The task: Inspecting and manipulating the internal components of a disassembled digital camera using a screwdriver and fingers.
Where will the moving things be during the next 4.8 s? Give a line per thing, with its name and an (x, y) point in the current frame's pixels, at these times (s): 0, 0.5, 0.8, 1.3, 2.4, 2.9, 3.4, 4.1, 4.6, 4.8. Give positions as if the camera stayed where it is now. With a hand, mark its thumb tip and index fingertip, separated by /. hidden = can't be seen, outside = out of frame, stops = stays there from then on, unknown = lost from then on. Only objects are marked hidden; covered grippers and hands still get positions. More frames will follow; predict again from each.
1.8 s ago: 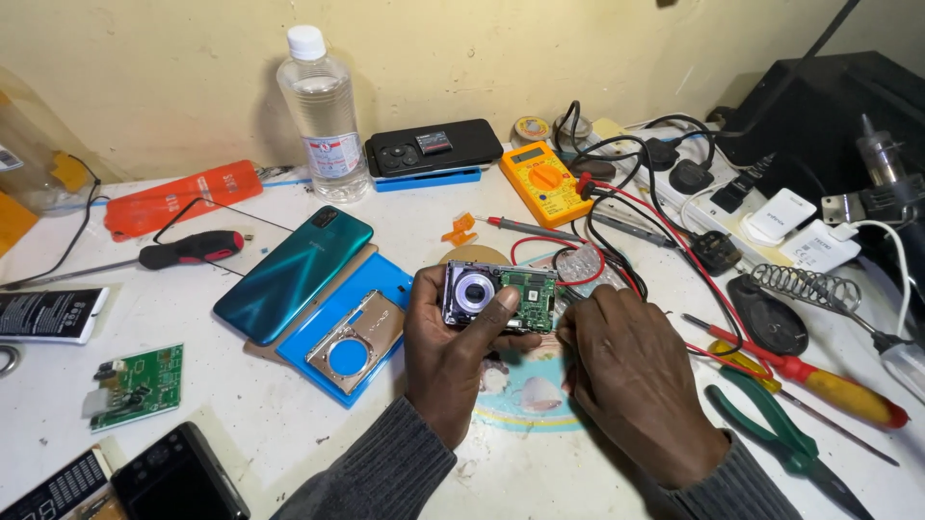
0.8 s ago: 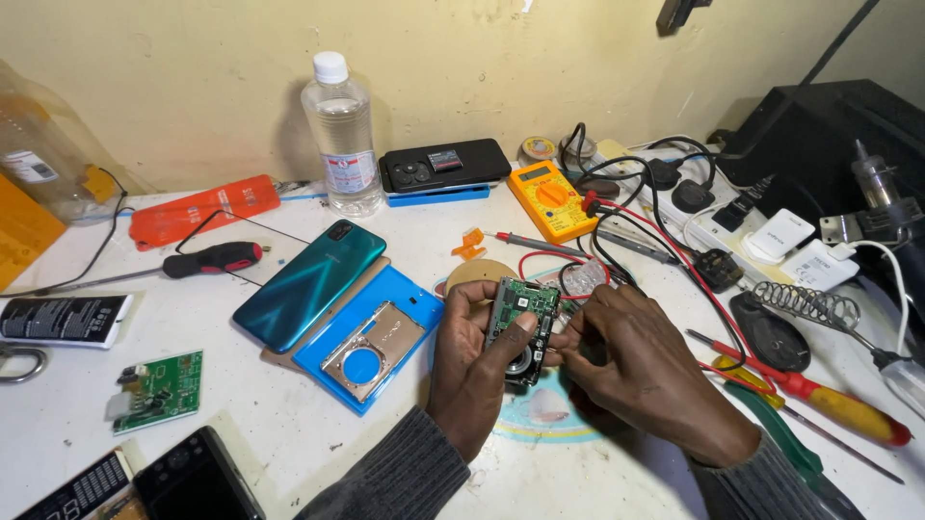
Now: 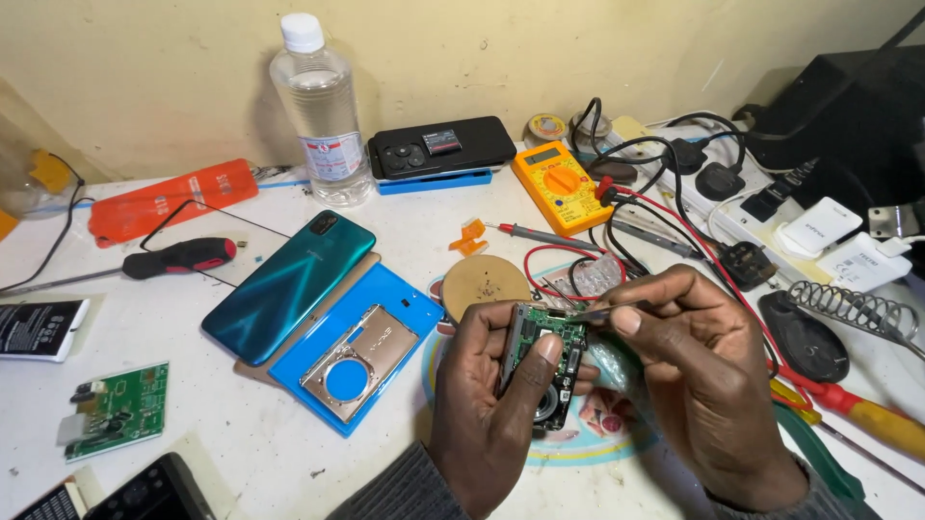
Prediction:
thin metal screwdriver tool: (593, 315) (594, 317) (589, 319) (590, 319) (610, 304) (610, 318) (567, 324) stops
left hand: (551, 337)/(549, 319) (550, 339)/(540, 304) stops
right hand: (624, 319)/(625, 303) (623, 327)/(631, 313) (614, 328)/(629, 308) (619, 328)/(642, 320) (638, 312)/(623, 289) (604, 331)/(599, 313) (581, 328)/(582, 318) (581, 332)/(581, 325) stops

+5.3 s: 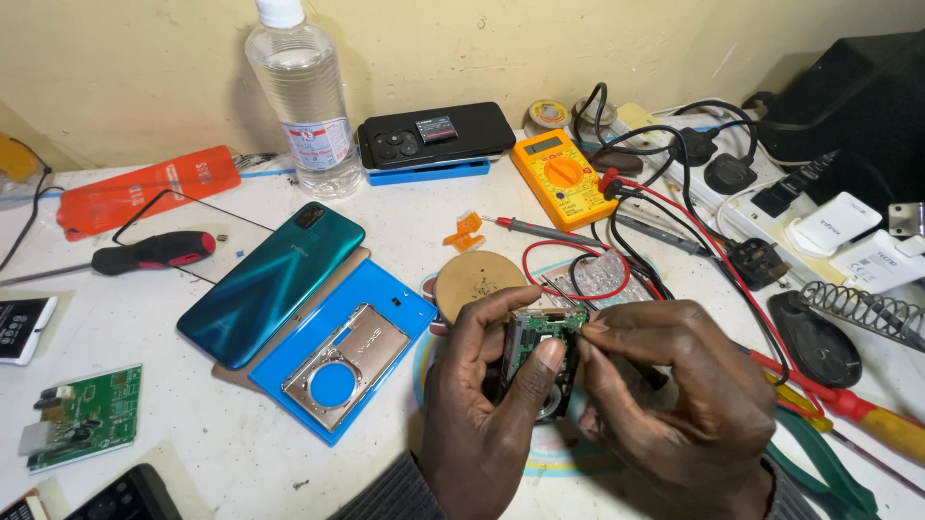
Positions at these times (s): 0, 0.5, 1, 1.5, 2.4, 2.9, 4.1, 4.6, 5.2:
disassembled digital camera body: (542, 364) (513, 328) (556, 318) (524, 288) (526, 292) (526, 292) (530, 292) (527, 294) (511, 297)
thin metal screwdriver tool: (581, 331) (593, 323) (640, 229) (581, 318) (562, 339) (562, 337) (564, 338) (593, 314) (589, 320)
left hand: (556, 346)/(542, 297) (497, 313)/(453, 285) (536, 325)/(558, 301) (527, 329)/(510, 270) (530, 329)/(512, 276) (530, 329)/(512, 274) (530, 328)/(516, 274) (508, 306)/(511, 272) (507, 304)/(494, 273)
right hand: (595, 338)/(598, 327) (558, 351)/(554, 291) (670, 276)/(670, 221) (588, 331)/(597, 314) (572, 340)/(559, 335) (573, 335)/(559, 332) (567, 340)/(558, 335) (592, 320)/(587, 309) (590, 328)/(573, 305)

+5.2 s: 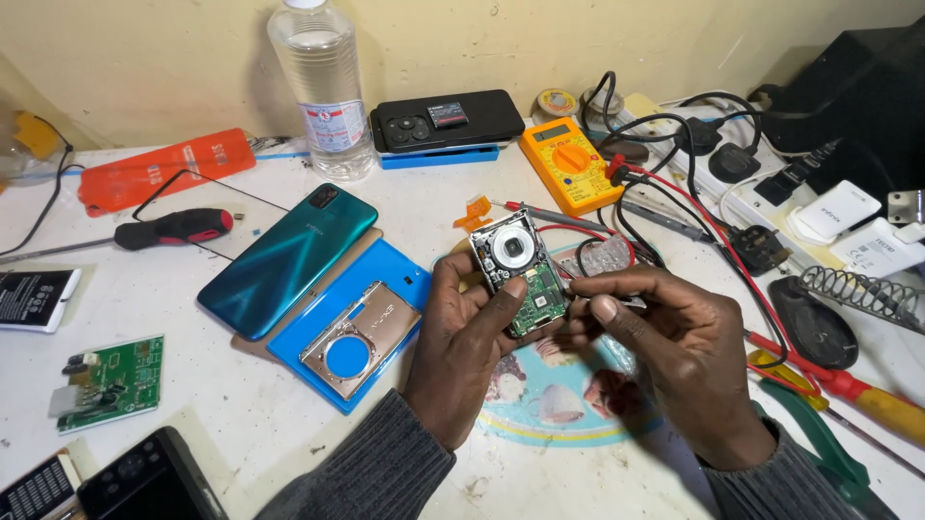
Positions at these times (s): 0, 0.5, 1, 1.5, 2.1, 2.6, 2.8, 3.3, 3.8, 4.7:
disassembled digital camera body: (520, 274) (528, 269) (533, 276) (545, 281) (558, 299) (563, 309) (566, 313) (572, 320) stops
thin metal screwdriver tool: (596, 298) (608, 284) (617, 287) (617, 284) (631, 295) (641, 269) (641, 276) (630, 287) (628, 289) (627, 276)
left hand: (518, 280)/(504, 253) (508, 273)/(520, 233) (542, 306)/(540, 247) (558, 312)/(552, 249) (572, 333)/(568, 270) (571, 333)/(568, 275) (575, 335)/(572, 275) (585, 343)/(585, 279) (584, 344)/(584, 276) (571, 342)/(579, 272)
right hand: (597, 305)/(580, 284) (612, 293)/(609, 281) (593, 301)/(595, 269) (592, 297)/(593, 270) (594, 300)/(597, 281) (642, 281)/(633, 253) (636, 283)/(630, 266) (625, 294)/(627, 280) (624, 296)/(624, 282) (622, 286)/(622, 261)

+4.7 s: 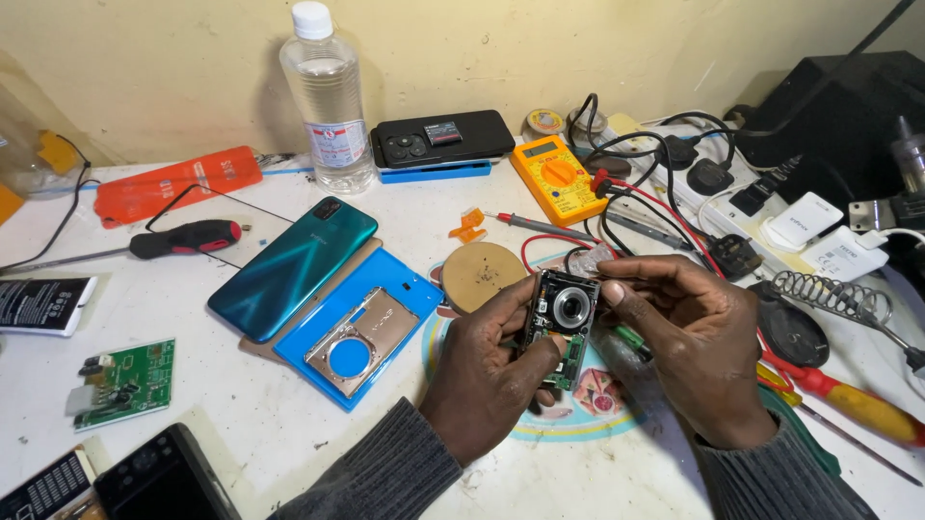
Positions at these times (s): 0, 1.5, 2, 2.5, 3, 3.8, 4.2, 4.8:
disassembled digital camera body: (559, 326) (504, 314) (506, 310) (503, 305) (492, 300) (487, 299) (490, 306) (515, 311)
thin metal screwdriver tool: (610, 280) hidden hidden (562, 298) (550, 335) hidden hidden (629, 311)
left hand: (559, 340)/(566, 277) (491, 264)/(572, 276) (503, 267)/(553, 267) (488, 259)/(519, 270) (496, 265)/(501, 265) (499, 275)/(478, 264) (509, 274)/(489, 277) (522, 283)/(508, 269)
right hand: (606, 289)/(605, 266) (565, 334)/(559, 330) (568, 337)/(556, 330) (586, 309)/(577, 301) (553, 344)/(568, 335) (534, 339)/(528, 340) (519, 341)/(525, 338) (585, 306)/(595, 298)

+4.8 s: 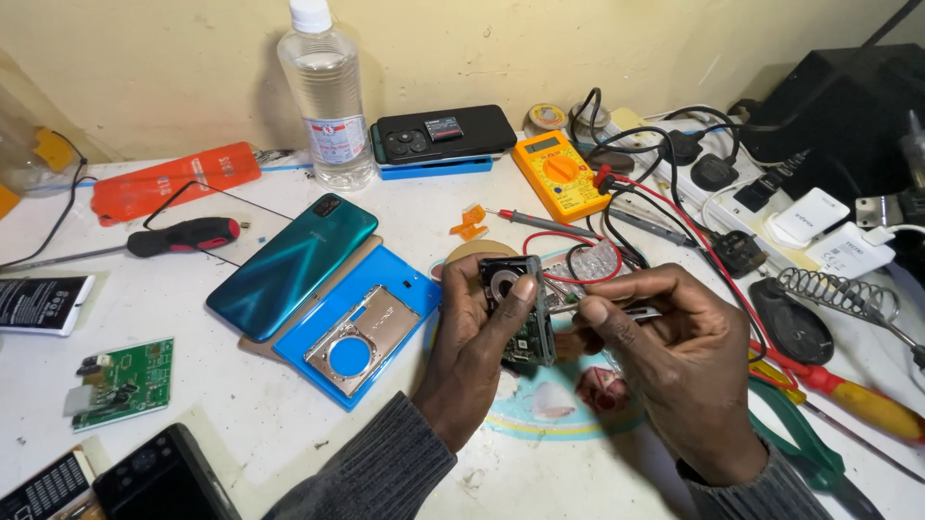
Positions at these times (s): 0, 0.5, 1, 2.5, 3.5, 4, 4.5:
disassembled digital camera body: (517, 311) (557, 342) (554, 340) (532, 295) (577, 347) (553, 350) (555, 348)
thin metal screwdriver tool: (633, 311) (644, 305) (639, 308) hidden hidden (664, 287) (635, 286)
left hand: (524, 283)/(510, 267) (559, 320)/(565, 288) (574, 336)/(556, 289) (527, 277)/(556, 266) (495, 261)/(605, 311) (536, 293)/(574, 304) (541, 306)/(583, 298)
right hand: (588, 306)/(598, 297) (596, 296)/(599, 280) (592, 300)/(594, 274) (568, 337)/(576, 297) (622, 308)/(609, 288) (630, 316)/(634, 256) (634, 296)/(653, 277)

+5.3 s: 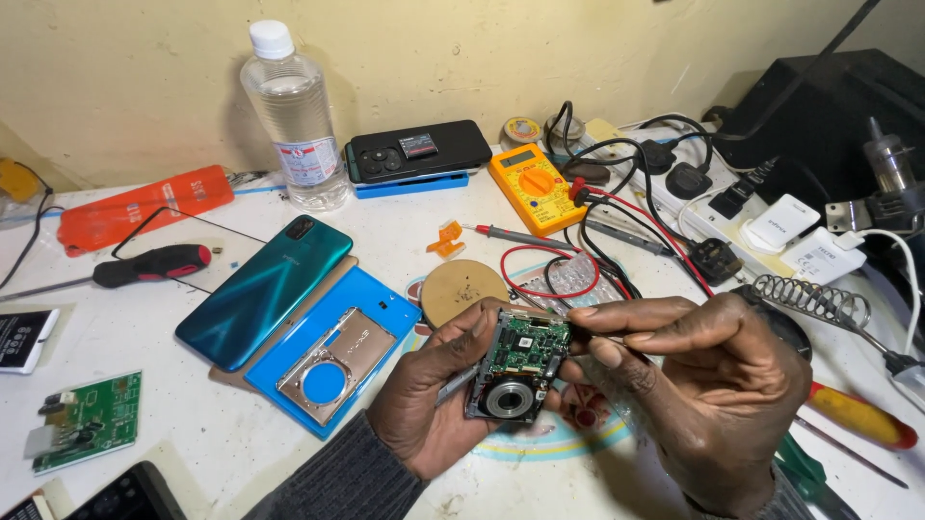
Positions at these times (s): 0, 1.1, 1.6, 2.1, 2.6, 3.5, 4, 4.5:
disassembled digital camera body: (520, 365) (526, 369) (523, 381) (518, 384) (526, 391) (517, 357) (518, 353) (528, 354)
thin metal screwdriver tool: (596, 334) (608, 332) (591, 369) (572, 364) (603, 356) (577, 325) (568, 338) (571, 336)
left hand: (492, 315)/(542, 321) (504, 339)/(546, 321) (521, 347)/(557, 330) (529, 349)/(558, 329) (547, 373)/(566, 335) (510, 310)/(540, 296) (513, 312)/(534, 306) (552, 336)/(554, 307)
right hand: (599, 348)/(650, 356) (618, 345)/(674, 344) (580, 380)/(623, 382) (579, 373)/(603, 384) (583, 370)/(638, 361) (594, 335)/(632, 329) (583, 349)/(606, 337) (587, 343)/(616, 326)

